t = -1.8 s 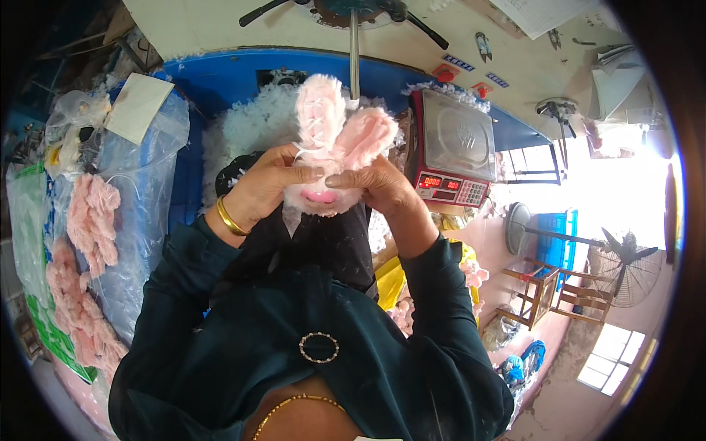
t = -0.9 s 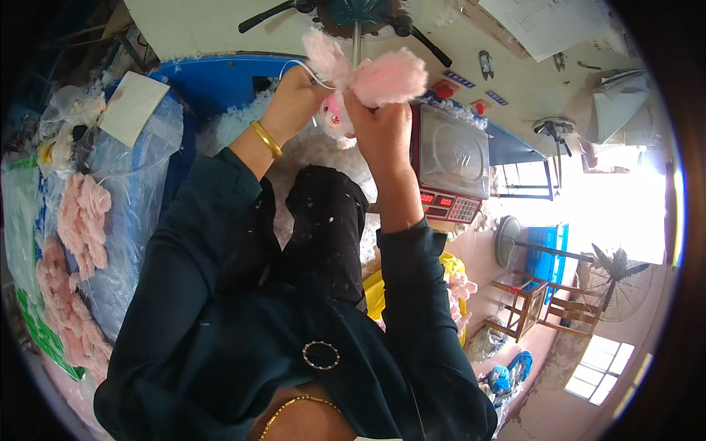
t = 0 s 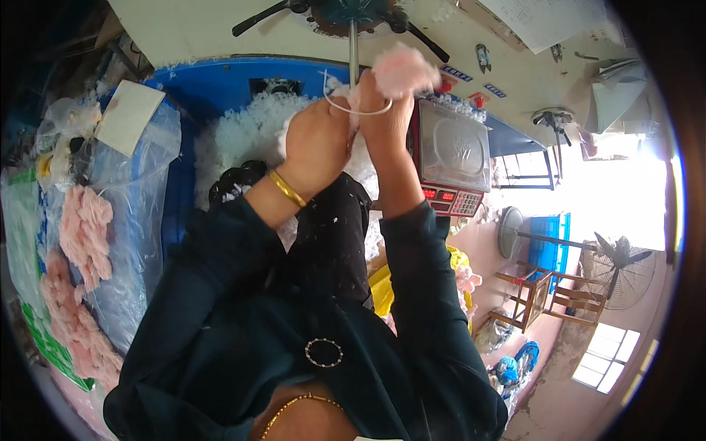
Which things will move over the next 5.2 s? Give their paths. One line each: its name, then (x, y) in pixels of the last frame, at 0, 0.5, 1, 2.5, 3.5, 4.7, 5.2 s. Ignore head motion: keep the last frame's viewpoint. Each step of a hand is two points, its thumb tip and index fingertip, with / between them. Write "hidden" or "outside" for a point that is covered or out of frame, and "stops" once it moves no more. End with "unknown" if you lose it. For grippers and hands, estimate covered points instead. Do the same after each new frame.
pink plush bunny: (351, 105) (351, 111) (343, 130) (340, 98) (342, 106) (340, 73) (346, 72)
left hand: (353, 128)/(345, 109) (353, 141)/(335, 123) (323, 119)/(341, 124) (361, 145)/(363, 138) (336, 131)/(350, 119) (357, 124)/(351, 100) (351, 125)/(348, 94)
right hand: (358, 75)/(363, 78) (360, 66)/(365, 76) (357, 139)/(341, 133) (345, 70)/(360, 78) (350, 93)/(358, 101) (350, 61)/(360, 72) (352, 77)/(355, 72)

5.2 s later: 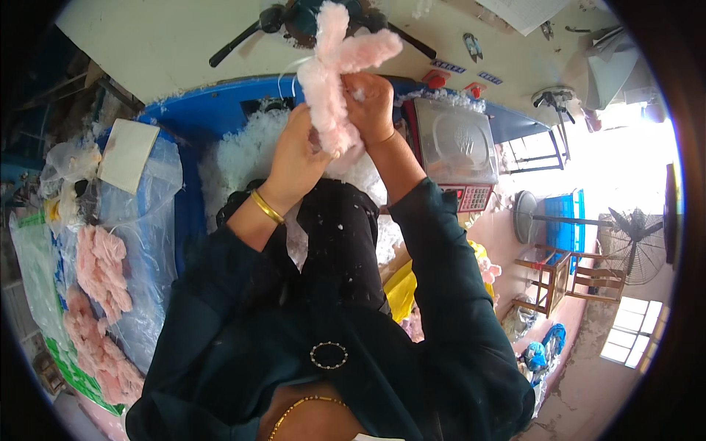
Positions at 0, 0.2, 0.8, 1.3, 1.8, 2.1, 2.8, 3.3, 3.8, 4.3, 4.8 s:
pink plush bunny: (327, 86) (327, 81) (337, 137) (325, 139) (355, 116) (393, 164) hidden hidden hidden hidden hidden
pink plush bunny: (103, 260) (103, 260) (103, 260) (103, 260) (103, 260) (103, 260) (248, 178) (328, 181) (335, 205) (331, 111) (333, 129)
left hand: (340, 141)/(332, 109) (336, 133)/(330, 102) (313, 134)/(333, 123) (338, 159)/(328, 129) (327, 177)/(307, 138) (162, 213)/(142, 208) (207, 221)/(218, 212) (284, 210)/(289, 192) (303, 218)/(305, 194) (315, 114)/(325, 98) (310, 112)/(323, 104)
right hand: (334, 90)/(336, 85) (333, 83)/(335, 74) (344, 112)/(348, 123) (324, 182)/(339, 120) (327, 169)/(359, 119) (375, 202)/(401, 160) (264, 222)/(253, 191) (311, 229)/(303, 181) (328, 236)/(318, 207) (334, 121)/(339, 115) (353, 68)/(356, 71)

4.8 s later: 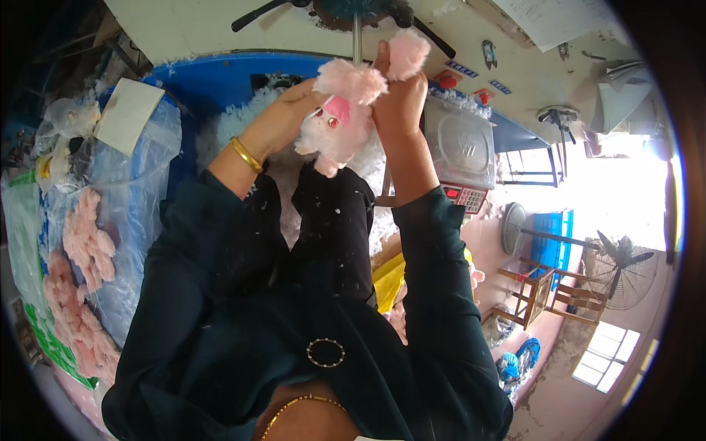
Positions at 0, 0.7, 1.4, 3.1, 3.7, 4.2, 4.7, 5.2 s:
pink plush bunny: (344, 112) (358, 83) (337, 147) (333, 67) (341, 96) (335, 102) (330, 108) (333, 92)
left hand: (328, 90)/(341, 84) (362, 116)/(342, 93) (319, 123)/(332, 120) (341, 93)/(345, 91) (341, 134)/(350, 119) (348, 147)/(351, 127) (312, 106)/(335, 94) (356, 107)/(358, 95)
right hand: (377, 54)/(379, 58) (376, 29)/(371, 35) (357, 151)/(340, 144) (347, 50)/(358, 64) (357, 91)/(370, 108) (358, 88)/(368, 102) (353, 98)/(365, 115) (350, 134)/(364, 81)

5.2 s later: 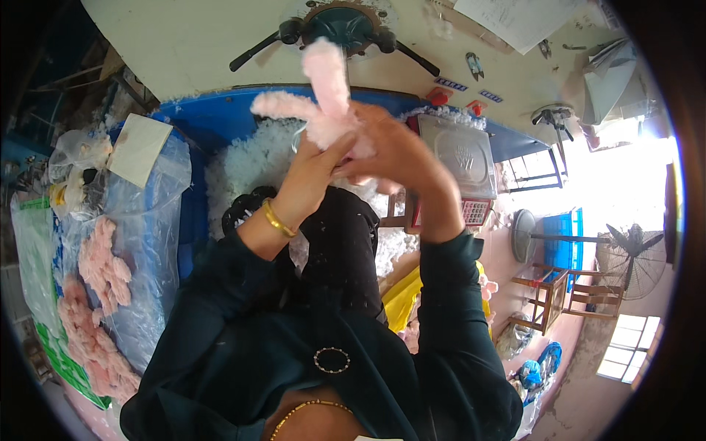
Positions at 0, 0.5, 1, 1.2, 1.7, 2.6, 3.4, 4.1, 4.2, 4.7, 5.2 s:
pink plush bunny: (331, 121) (336, 130) (352, 109) (361, 125) hidden hidden hidden hidden hidden hidden hidden
pink plush bunny: (105, 265) (105, 265) (105, 265) (105, 265) (100, 262) (213, 223) (335, 209) (342, 111) (337, 126) (347, 137) (349, 120)
left hand: (348, 136)/(351, 124) (350, 154)/(336, 123) (344, 111)/(333, 102) (304, 160)/(298, 139) (118, 263)/(109, 258) (211, 233)/(212, 197) (320, 213)/(323, 194) (328, 112)/(331, 107) (326, 104)/(337, 113) (337, 147)/(334, 129) (355, 149)/(331, 127)
right hand: (345, 161)/(356, 110) (333, 168)/(350, 121) (343, 98)/(354, 76) (341, 140)/(360, 110) (425, 251)/(424, 228) (249, 219)/(246, 194) (336, 232)/(328, 190) (336, 115)/(358, 95) (347, 83)/(369, 77) (363, 110)/(360, 103) (360, 56)/(362, 58)

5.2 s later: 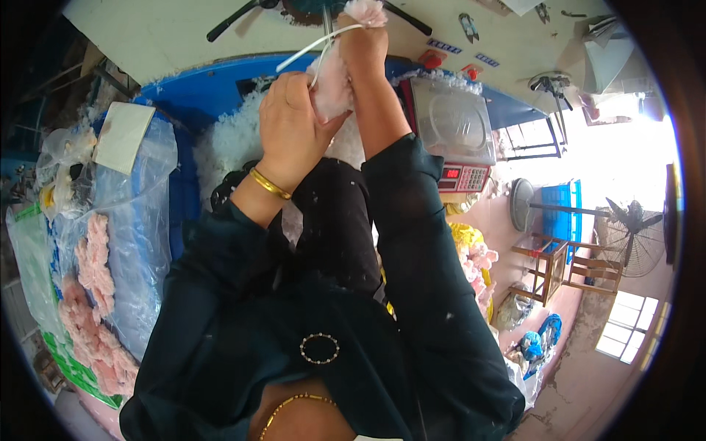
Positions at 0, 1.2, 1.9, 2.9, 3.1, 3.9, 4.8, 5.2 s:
pink plush bunny: (334, 77) (330, 94) (337, 95) (314, 54) (333, 90) (328, 40) (298, 60) (313, 71)
left hand: (343, 110)/(315, 87) (305, 85)/(331, 86) (328, 143)/(320, 119) (320, 80)/(324, 71) (309, 121)/(325, 100) (336, 104)/(325, 82) (333, 99)/(331, 84) (345, 117)/(334, 88)
right hand: (344, 16)/(346, 19) (323, 94)/(350, 97) (325, 75)/(347, 83) (321, 43)/(334, 55) (328, 78)/(350, 89) (322, 51)/(342, 62) (324, 132)/(332, 77) (324, 128)/(338, 74)

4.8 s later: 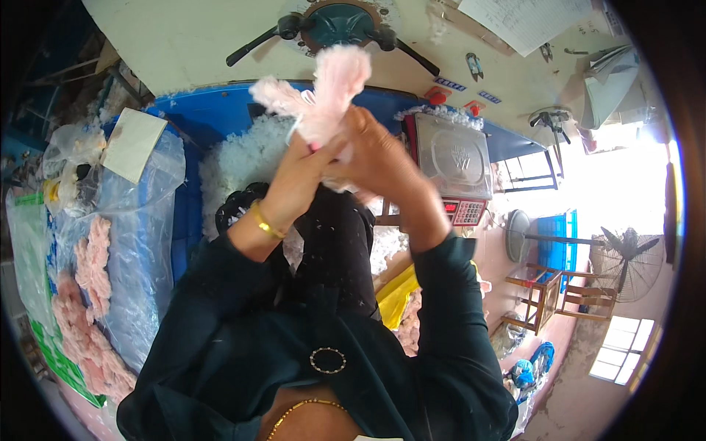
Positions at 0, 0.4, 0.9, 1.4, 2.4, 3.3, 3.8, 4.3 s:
pink plush bunny: (322, 121) (338, 126) (345, 102) (385, 166) hidden hidden hidden hidden
pink plush bunny: (94, 262) (94, 262) (94, 262) (94, 262) (293, 216) (315, 211) (328, 210) (334, 132)
left hand: (341, 138)/(341, 122) (351, 154)/(343, 125) (341, 95)/(328, 90) (159, 208)/(146, 195) (249, 248)/(268, 228) (308, 209)/(321, 200) (308, 213)/(316, 192) (314, 122)/(323, 112)
right hand: (331, 168)/(342, 114) (331, 163)/(348, 111) (338, 87)/(340, 73) (380, 187)/(389, 158) (290, 248)/(280, 214) (319, 228)/(307, 198) (339, 235)/(327, 201) (354, 144)/(357, 129)

